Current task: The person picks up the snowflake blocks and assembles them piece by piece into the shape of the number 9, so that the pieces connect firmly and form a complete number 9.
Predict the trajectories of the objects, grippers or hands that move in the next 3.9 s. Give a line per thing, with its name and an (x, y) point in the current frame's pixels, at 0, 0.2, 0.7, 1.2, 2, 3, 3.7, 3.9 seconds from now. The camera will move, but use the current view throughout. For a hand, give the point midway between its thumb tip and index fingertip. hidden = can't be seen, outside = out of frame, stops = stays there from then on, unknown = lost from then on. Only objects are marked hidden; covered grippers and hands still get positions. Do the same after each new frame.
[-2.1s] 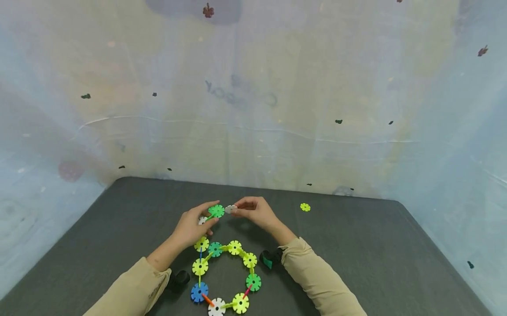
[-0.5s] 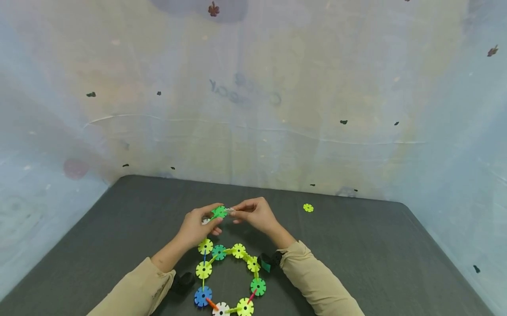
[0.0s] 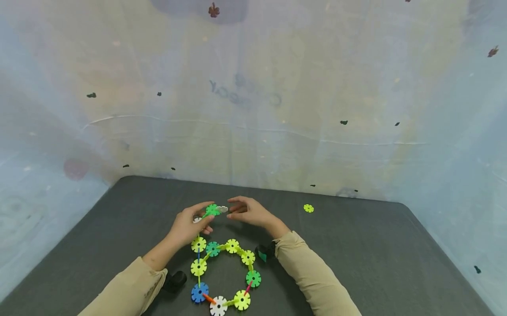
green snowflake block: (212, 210) (210, 209) (205, 211) (203, 212) (202, 214) (210, 211) (218, 210) (219, 211)
green snowflake block: hidden (217, 212) (217, 212) (217, 213) (221, 220) (232, 210) (236, 210) (237, 211)
left hand: (209, 211) (207, 210) (202, 213) (199, 214) (200, 216) (208, 213) (215, 210) (216, 211)
right hand: (223, 209) (218, 208) (212, 213) (212, 216) (219, 220) (229, 207) (233, 208) (233, 209)

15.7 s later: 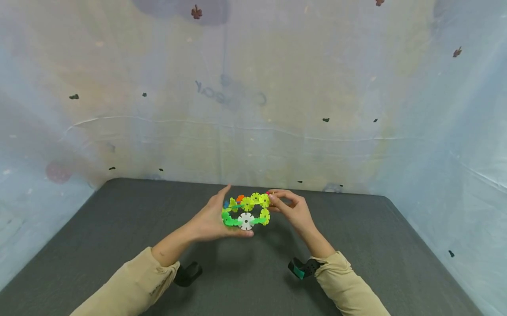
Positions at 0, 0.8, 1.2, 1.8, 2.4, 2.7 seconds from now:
green snowflake block: hidden (234, 239) (239, 250) (230, 251) (232, 256) (230, 252)
white snowflake block: hidden (246, 238) (250, 250) (241, 251) (242, 256) (239, 252)
green snowflake block: hidden (259, 238) (261, 251) (251, 252) (251, 256) (248, 252)
yellow snowflake block: hidden (265, 230) (268, 242) (259, 243) (259, 247) (256, 245)

